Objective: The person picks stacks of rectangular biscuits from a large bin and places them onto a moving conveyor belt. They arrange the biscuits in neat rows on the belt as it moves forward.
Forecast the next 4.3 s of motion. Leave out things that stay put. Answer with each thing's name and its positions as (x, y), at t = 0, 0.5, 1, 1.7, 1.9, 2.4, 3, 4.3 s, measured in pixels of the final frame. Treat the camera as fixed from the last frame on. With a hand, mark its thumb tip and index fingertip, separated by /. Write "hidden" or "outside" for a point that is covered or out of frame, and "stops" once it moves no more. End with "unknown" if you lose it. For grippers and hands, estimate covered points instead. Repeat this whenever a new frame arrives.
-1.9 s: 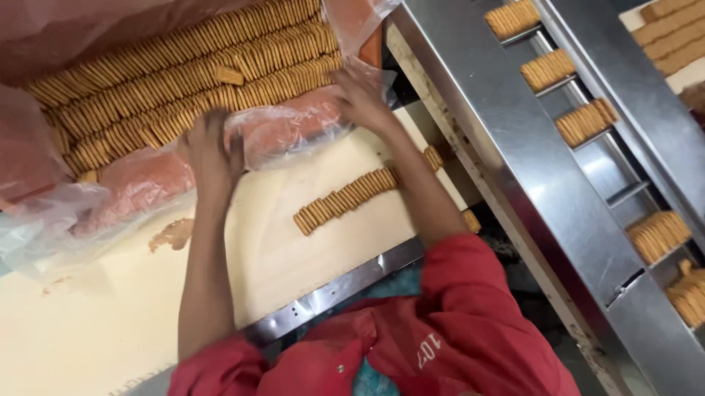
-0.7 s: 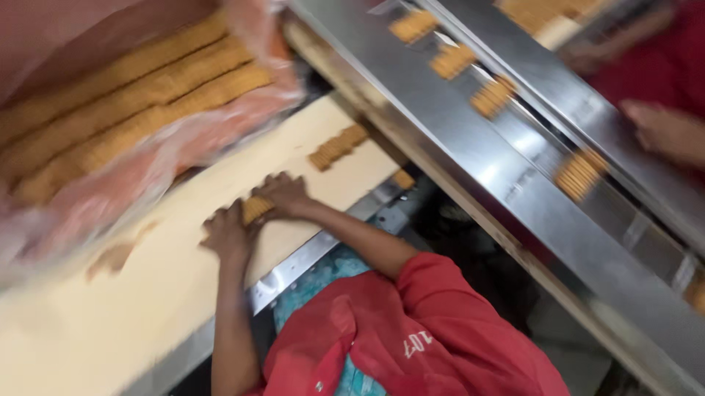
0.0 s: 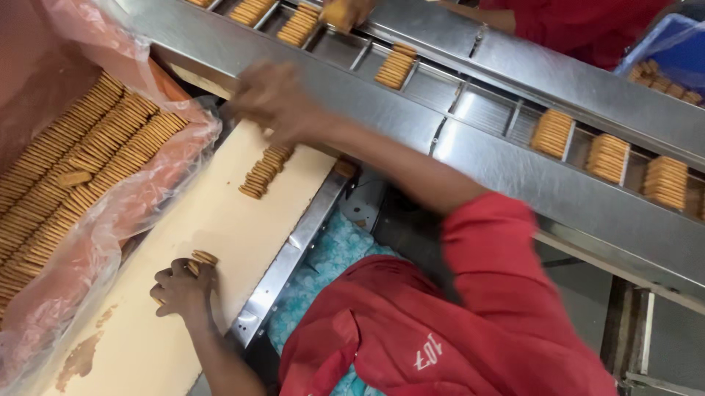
stack of biscuits: (259, 107) (371, 68) (338, 41) hidden hidden hidden hidden hidden
stack of biscuits: (189, 273) (206, 219) (272, 170) (322, 265) (325, 265) (329, 262) (333, 248) (81, 241)
stack of biscuits: (258, 181) (258, 181) (258, 181) (258, 181) (236, 210) (240, 227) (239, 241) outside
pair of biscuits: (205, 257) (207, 265) (211, 280) hidden hidden hidden hidden hidden
left hand: (210, 271)/(186, 267) (215, 220)/(192, 207) (271, 175)/(213, 140) (218, 229)/(211, 219) (266, 203)/(238, 192) (258, 227)/(242, 218) (259, 240)/(237, 229) (12, 303)/outside
right hand: (272, 121)/(247, 120) (360, 81)/(357, 66) (280, 186)/(250, 151) (344, 276)/(317, 277) (344, 273)/(316, 276) (353, 272)/(327, 276) (352, 257)/(324, 252) (94, 253)/(58, 237)

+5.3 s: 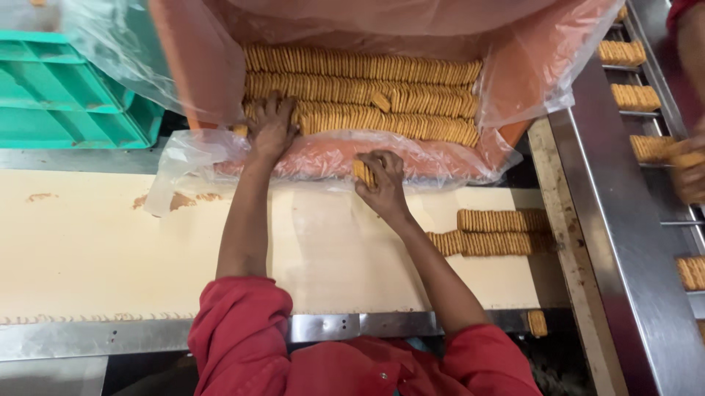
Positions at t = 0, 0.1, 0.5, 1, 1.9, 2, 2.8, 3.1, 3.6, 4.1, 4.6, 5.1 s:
stack of biscuits: (363, 173) (369, 180) (379, 192) (380, 229) (445, 287) (440, 284) (447, 232) (410, 104) (396, 97) (351, 81) (357, 91) (364, 91)
stack of biscuits: (445, 243) (445, 243) (445, 243) (445, 243) (416, 251) (409, 251) (403, 246) (349, 185) (298, 80) (307, 80) (323, 88) (323, 90)
left hand: (297, 129)/(293, 101) (281, 124)/(279, 100) (246, 135)/(242, 132) (268, 139)/(247, 149) (407, 258)/(400, 225) (417, 260)/(413, 223) (413, 258)/(413, 229) (362, 204)/(354, 170) (319, 98)/(320, 67) (316, 89)/(327, 65) (331, 108)/(342, 77) (345, 98)/(347, 83)
right hand: (358, 183)/(359, 158) (363, 188)/(362, 162) (373, 203)/(374, 179) (377, 240)/(375, 217) (438, 297)/(441, 275) (435, 298)/(437, 277) (441, 244)/(445, 216) (394, 128)/(388, 102) (396, 111)/(384, 93) (340, 93)/(346, 66) (381, 93)/(357, 69) (380, 88)/(373, 74)

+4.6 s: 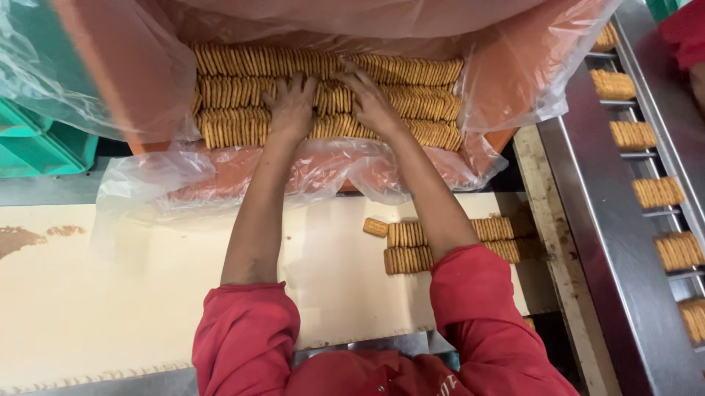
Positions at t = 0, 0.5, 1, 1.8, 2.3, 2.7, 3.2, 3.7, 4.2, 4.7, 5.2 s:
stack of biscuits: (334, 98) (341, 97) (348, 98) hidden hidden hidden hidden hidden hidden hidden hidden
stack of biscuits: hidden hidden hidden (412, 243) (412, 243) (405, 253) (379, 257) (408, 250) outside hidden hidden
stack of biscuits: (405, 260) (405, 260) (405, 260) (405, 260) (405, 260) (385, 278) (361, 269) (349, 259) (333, 256) (298, 255) (298, 255)
left hand: (304, 117)/(315, 80) (319, 105)/(321, 86) (341, 121)/(339, 105) (357, 266)/(360, 247) (371, 275)/(374, 250) (370, 280)/(362, 249) (365, 277)/(358, 248) (363, 279)/(359, 248) (352, 271)/(337, 244) (276, 267)/(269, 244) (377, 286)/(387, 274)
right hand: (361, 100)/(333, 72) (359, 94)/(351, 77) (357, 98)/(354, 86) (455, 248)/(464, 220) (418, 271)/(426, 247) (390, 285)/(395, 250) (369, 291)/(373, 258) (403, 289)/(406, 252) outside (486, 292)/(480, 283) (661, 366)/(658, 355)

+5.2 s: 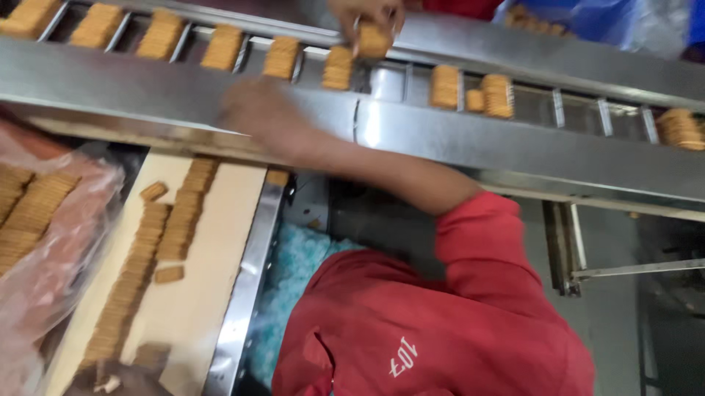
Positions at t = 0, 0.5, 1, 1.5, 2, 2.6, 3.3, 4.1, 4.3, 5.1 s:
stack of biscuits: (149, 361) (149, 361) (149, 361) (149, 361) (149, 361) (160, 364) (161, 351) (167, 334) (150, 324) (257, 49)
stack of biscuits: (106, 341) (106, 341) (106, 341) (106, 341) (106, 341) (106, 341) (106, 341) (52, 386) outside outside
left hand: (95, 354)/(69, 348) (345, 75)/(353, 57) (317, 46)/(320, 32) (171, 170)/(144, 149) outside outside outside (88, 377)/(49, 375) (100, 385)/(69, 383) (93, 385)/outside
right hand: (232, 131)/(227, 126) (412, 80)/(408, 69) outside (189, 144)/(169, 125) (74, 326)/(51, 324) outside outside (169, 366)/(129, 364) (161, 354)/(116, 352) (258, 68)/(239, 40)

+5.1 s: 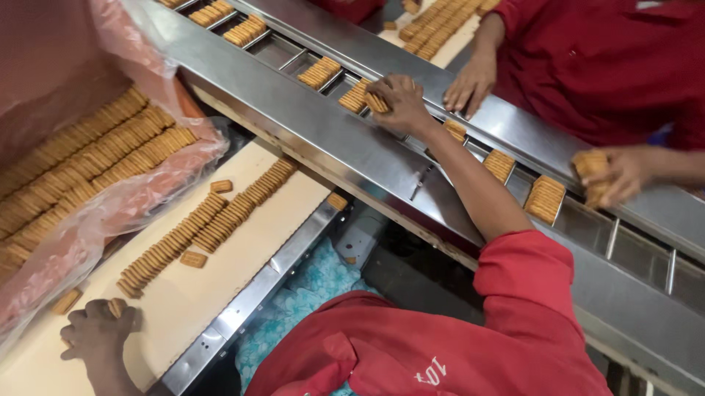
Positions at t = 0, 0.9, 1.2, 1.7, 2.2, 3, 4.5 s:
stack of biscuits: (110, 311) (234, 247) (244, 262) (297, 252) (289, 171) (370, 103) hidden
stack of biscuits: (138, 278) (138, 278) (142, 278) (154, 280) (157, 281) (159, 267) (263, 240)
left hand: (135, 309)/(102, 301) (221, 256)/(200, 211) (179, 271)/(142, 259) (173, 280)/(150, 266) (174, 282)/(156, 271) (172, 265)/(146, 251) (229, 237)/(206, 223)
right hand: (374, 116)/(369, 91) (245, 253)/(223, 230) (265, 271)/(236, 260) (315, 281)/(294, 280) (290, 216)/(265, 210) (314, 144)/(315, 130) (258, 259)/(234, 239)

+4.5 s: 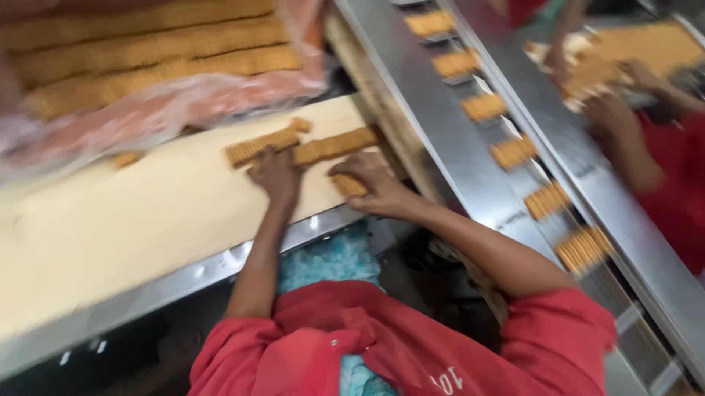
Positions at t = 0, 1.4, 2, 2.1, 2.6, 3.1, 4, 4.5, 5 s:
stack of biscuits: (286, 161) (371, 168) (359, 206) (360, 205) (356, 213) (361, 210) (505, 101) hidden hidden
stack of biscuits: (245, 153) (245, 153) (245, 153) (245, 153) (249, 154) (282, 155) hidden hidden hidden
left hand: (304, 166)/(291, 144) (366, 178)/(352, 133) (155, 165)/(136, 144) (148, 168)/(133, 150) (257, 151)/(235, 133) (277, 167)/(268, 149) unknown
right hand: (347, 201)/(332, 171) (360, 190)/(355, 149) (362, 225)/(344, 200) (362, 224)/(344, 199) (359, 231)/(339, 204) (377, 228)/(354, 201) (481, 143)/(484, 116) unknown

